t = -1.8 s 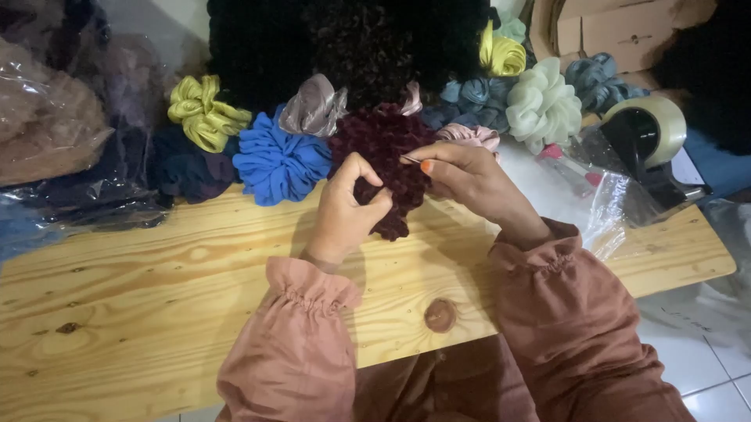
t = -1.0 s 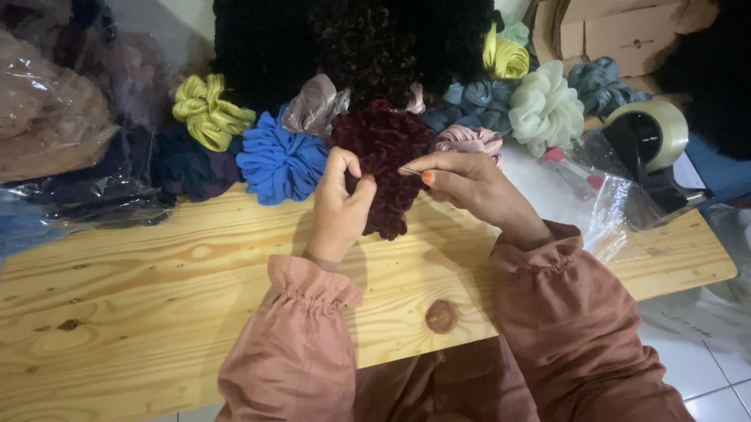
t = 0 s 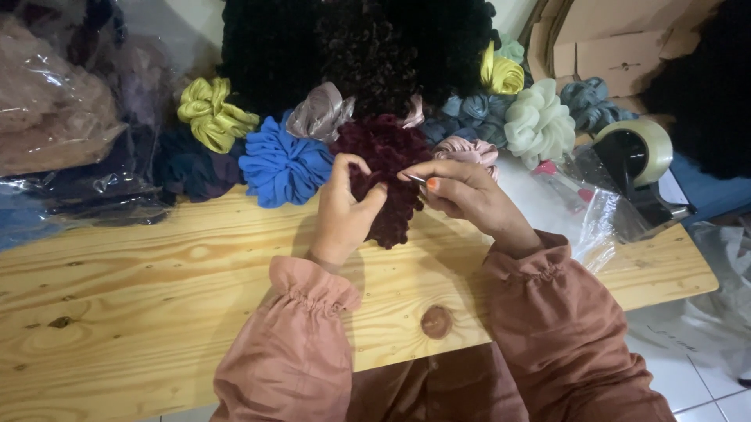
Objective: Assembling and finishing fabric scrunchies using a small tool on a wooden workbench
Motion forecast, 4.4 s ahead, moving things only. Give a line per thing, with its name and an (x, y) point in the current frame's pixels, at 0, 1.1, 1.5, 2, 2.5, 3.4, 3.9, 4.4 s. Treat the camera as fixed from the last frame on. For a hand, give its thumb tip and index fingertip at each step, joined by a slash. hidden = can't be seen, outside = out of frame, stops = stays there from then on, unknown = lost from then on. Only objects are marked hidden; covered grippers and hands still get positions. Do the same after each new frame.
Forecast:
left hand: (385, 183)/(367, 168) (377, 179)/(364, 185) (387, 192)/(370, 189) (389, 196)/(373, 185) (390, 196)/(387, 158) (386, 175)/(378, 189) (400, 193)/(381, 189) (394, 189)/(374, 184)
right hand: (433, 181)/(403, 172) (427, 182)/(404, 168) (424, 190)/(406, 156) (435, 185)/(410, 169) (431, 185)/(405, 168) (430, 182)/(404, 167) (423, 177)/(404, 166) (431, 178)/(410, 152)

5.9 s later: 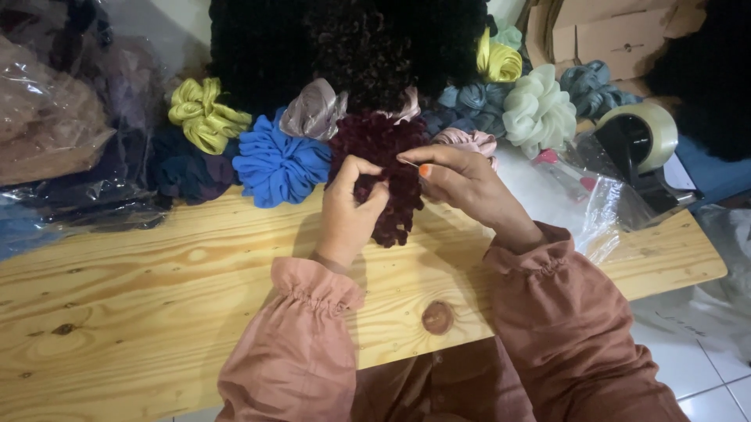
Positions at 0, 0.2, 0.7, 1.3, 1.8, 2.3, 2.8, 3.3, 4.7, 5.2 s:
small metal tool: (411, 163) (408, 166) (403, 177) (410, 162) (418, 172) (415, 166) (418, 167) (411, 187) (408, 172) (406, 175)
left hand: (386, 185)/(380, 172) (384, 184)/(378, 172) (374, 181)/(365, 171) (380, 187)/(375, 176) (377, 179)/(359, 161) (369, 183)/(381, 160) (369, 187)/(381, 182) (370, 179)/(376, 185) (389, 177)/(367, 192) (398, 189)/(368, 175)
right hand: (423, 167)/(401, 157) (421, 169)/(397, 154) (416, 179)/(393, 167) (424, 169)/(403, 156) (431, 174)/(408, 159) (429, 171)/(405, 157) (430, 169)/(405, 156) (421, 186)/(396, 172) (420, 173)/(398, 164) (419, 177)/(396, 166)

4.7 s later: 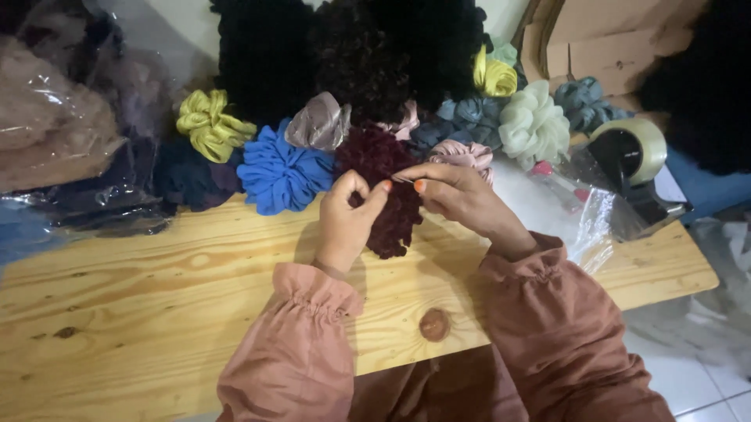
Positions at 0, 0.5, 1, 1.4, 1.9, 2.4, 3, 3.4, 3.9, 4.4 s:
small metal tool: (406, 181) (404, 184) (409, 175) (407, 179) (407, 182) (410, 176) (408, 182) (403, 181) (412, 183) (397, 202)
left hand: (388, 185)/(366, 200) (396, 197)/(368, 184) (389, 196)/(358, 178) (394, 193)/(356, 159) (393, 197)/(369, 149) (387, 198)/(376, 174) (383, 201)/(379, 170) (363, 181)/(376, 192) (370, 187)/(350, 184) (367, 177)/(357, 182)
right hand: (418, 182)/(397, 173) (416, 186)/(395, 175) (419, 178)/(398, 167) (420, 184)/(396, 164) (419, 184)/(397, 174) (424, 180)/(401, 169) (422, 186)/(398, 174) (418, 186)/(396, 176) (426, 185)/(402, 174) (407, 203)/(384, 181)

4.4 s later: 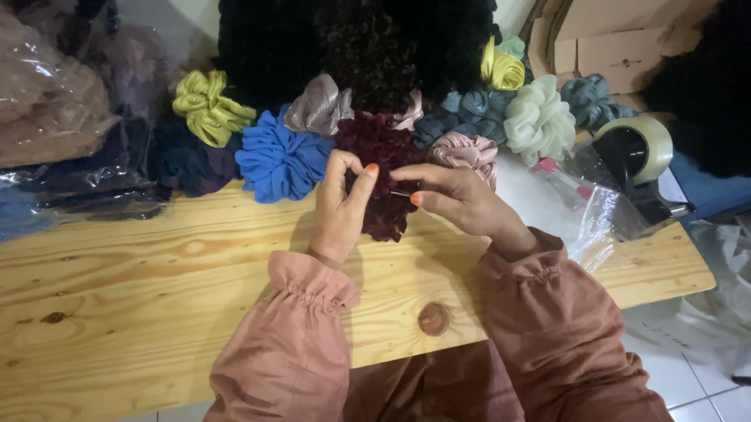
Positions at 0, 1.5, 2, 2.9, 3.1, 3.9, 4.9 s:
small metal tool: (401, 193) (415, 176) (413, 175) (419, 168) (415, 179) (421, 170) (411, 178)
left hand: (371, 167)/(360, 172) (382, 181)/(356, 174) (380, 187)/(357, 172) (386, 193)/(378, 163) (385, 192)/(381, 164) (377, 193)/(393, 176) (398, 187)/(384, 164)
right hand: (412, 195)/(389, 172) (430, 179)/(405, 167) (428, 178)/(408, 169) (431, 173)/(409, 162) (430, 180)/(405, 163) (433, 175)/(409, 171) (422, 179)/(404, 173)

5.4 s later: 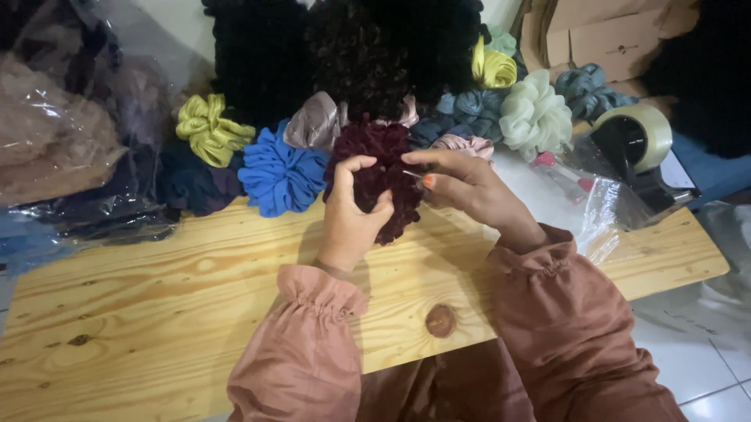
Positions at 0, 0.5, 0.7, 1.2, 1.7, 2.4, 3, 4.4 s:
burgundy velvet scrunchie: (377, 177) (380, 177) (378, 176) (382, 179) (383, 181) (386, 189) (387, 187) (370, 166)
small metal tool: (414, 175) (407, 184) (413, 175) (421, 168) (413, 176) (404, 201) (406, 186) (389, 175)
left hand: (390, 193)/(371, 157) (400, 203)/(387, 167) (398, 201)/(360, 160) (403, 197)/(373, 164) (403, 200)/(366, 174) (375, 179)/(365, 201) (386, 201)/(363, 184) (373, 190)/(361, 162)
right hand: (427, 175)/(401, 152) (417, 183)/(398, 174) (423, 176)/(401, 164) (434, 172)/(410, 162) (422, 178)/(399, 174) (417, 202)/(394, 183) (420, 188)/(400, 183) (406, 178)/(381, 165)

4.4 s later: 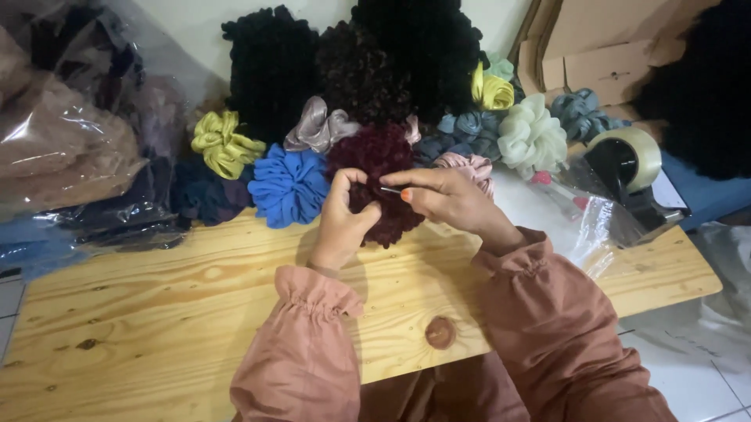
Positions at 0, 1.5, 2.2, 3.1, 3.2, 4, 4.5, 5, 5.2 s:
burgundy velvet scrunchie: (374, 182) (377, 180) (377, 185) (377, 184) (377, 186) (376, 191) (383, 191) stops
small metal tool: (392, 190) (396, 190) (399, 192) (397, 192) (398, 190) (389, 212) (407, 179) (399, 190) (399, 188)
left hand: (376, 204)/(366, 178) (374, 198)/(369, 173) (380, 189)/(360, 180) (372, 184)/(358, 184) (371, 185)/(356, 183) (375, 188)/(353, 176) (368, 197)/(353, 166) (356, 182)/(364, 185) (376, 187)/(364, 191)
right hand: (408, 193)/(384, 181) (407, 191)/(387, 188) (413, 194)/(390, 185) (410, 193)/(390, 180) (414, 191)/(392, 182) (402, 214)/(382, 196) (422, 185)/(396, 177) (414, 193)/(391, 184) (414, 192)/(393, 189)

